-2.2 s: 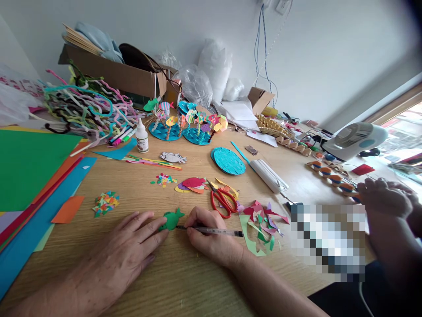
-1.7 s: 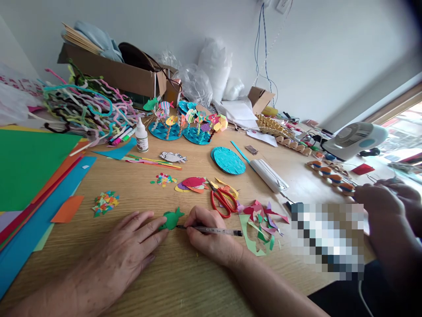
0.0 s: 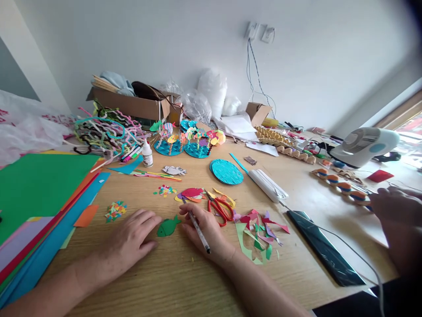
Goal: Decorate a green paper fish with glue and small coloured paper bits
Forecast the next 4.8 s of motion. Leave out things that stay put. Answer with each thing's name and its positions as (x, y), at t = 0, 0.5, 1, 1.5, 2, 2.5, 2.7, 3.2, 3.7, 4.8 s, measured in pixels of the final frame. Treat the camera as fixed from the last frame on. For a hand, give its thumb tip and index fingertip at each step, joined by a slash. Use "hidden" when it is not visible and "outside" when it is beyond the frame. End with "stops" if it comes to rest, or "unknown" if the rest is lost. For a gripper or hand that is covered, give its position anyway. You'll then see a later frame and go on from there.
green paper fish: (167, 227) (169, 227) (169, 227) (170, 223) (172, 222) (177, 214) (182, 207) (192, 192) (192, 193) (196, 194)
black and white pen: (198, 231) (197, 231) (188, 221) (188, 225) (188, 227) (198, 219) (206, 210) (230, 195) (226, 197) (222, 198)
left hand: (149, 235)/(163, 223) (154, 231)/(163, 223) (155, 225)/(163, 222) (156, 227)/(166, 221) (160, 223)/(168, 220) (167, 212)/(166, 217) (173, 205)/(174, 208) (192, 193)/(191, 188) (191, 192)/(190, 187) (196, 195)/(196, 189)
right hand: (186, 226)/(179, 210) (188, 232)/(179, 212) (181, 226)/(173, 211) (183, 226)/(174, 213) (184, 225)/(174, 213) (190, 217)/(180, 205) (196, 205)/(192, 199) (218, 182)/(217, 179) (215, 184)/(214, 180) (212, 187)/(207, 184)

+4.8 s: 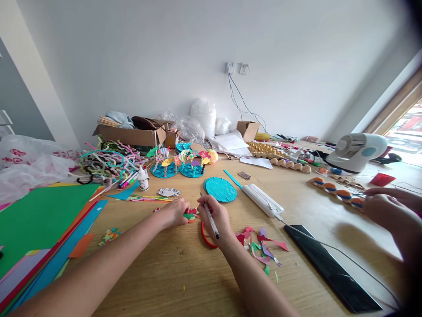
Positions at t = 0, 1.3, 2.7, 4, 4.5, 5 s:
green paper fish: (189, 215) (148, 270) (140, 269) stops
black and white pen: (210, 217) (190, 232) (204, 249) stops
white glue bottle: (143, 179) (143, 179) (143, 179) (148, 177) (141, 246) (161, 239)
left hand: (190, 216)/(190, 209) (136, 274)/(155, 266) (122, 282)/(142, 285) (132, 254)/(138, 255) (144, 247)/(157, 237) (143, 238)/(163, 232)
right hand: (201, 207)/(196, 204) (194, 236)/(183, 222) (195, 228)/(193, 228) (143, 188)/(148, 185) (145, 258)/(145, 259) (156, 256)/(168, 226)

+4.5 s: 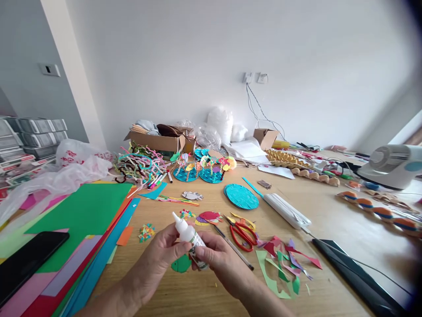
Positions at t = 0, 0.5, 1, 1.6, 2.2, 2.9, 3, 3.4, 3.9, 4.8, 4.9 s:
white glue bottle: (190, 239) (209, 234) (194, 234) (189, 241) (186, 245) (189, 240) (192, 236) (187, 242) (187, 244) (203, 226) (204, 225)
left hand: (196, 239)/(198, 233) (194, 231)/(205, 229) (161, 260)/(175, 272) (161, 273)/(182, 273) (164, 274)/(184, 276) (163, 274)/(183, 275) (163, 273)/(182, 277) (165, 274)/(184, 276) (165, 275)/(183, 277) (160, 274)/(182, 274) (161, 274)/(182, 273)
right hand: (195, 249)/(189, 251) (205, 248)/(210, 224) (189, 237)/(196, 232) (183, 249)/(191, 244) (176, 253)/(188, 250) (183, 249)/(189, 243) (185, 243)/(192, 239) (178, 252)/(187, 247) (176, 251)/(188, 251) (207, 214)/(204, 218) (209, 212)/(206, 216)

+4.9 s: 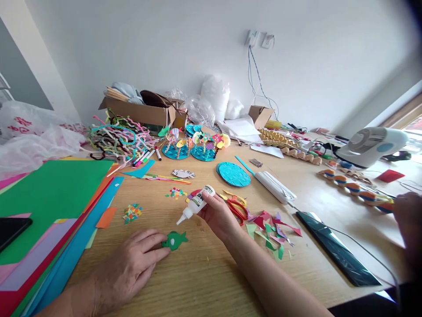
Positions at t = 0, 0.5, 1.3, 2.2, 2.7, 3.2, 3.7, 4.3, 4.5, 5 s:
white glue bottle: (197, 204) (197, 199) (192, 190) (191, 215) (217, 203) (193, 217) (189, 220) stops
left hand: (149, 255)/(173, 252) (163, 233)/(171, 209) (183, 202)/(188, 199) (198, 218)/(198, 216) (167, 240)/(175, 243) (159, 241)/(172, 253) (160, 240)/(171, 253) (153, 242)/(173, 252) (153, 241)/(171, 253) (157, 241)/(171, 254)
right hand: (202, 190)/(199, 195) (204, 192)/(205, 193) (192, 206)/(195, 195) (209, 226)/(196, 210) (223, 198)/(213, 204) (188, 220)/(194, 215) (181, 226)/(190, 218) (179, 224)/(189, 217) (179, 227)/(190, 218) (178, 227)/(189, 219)

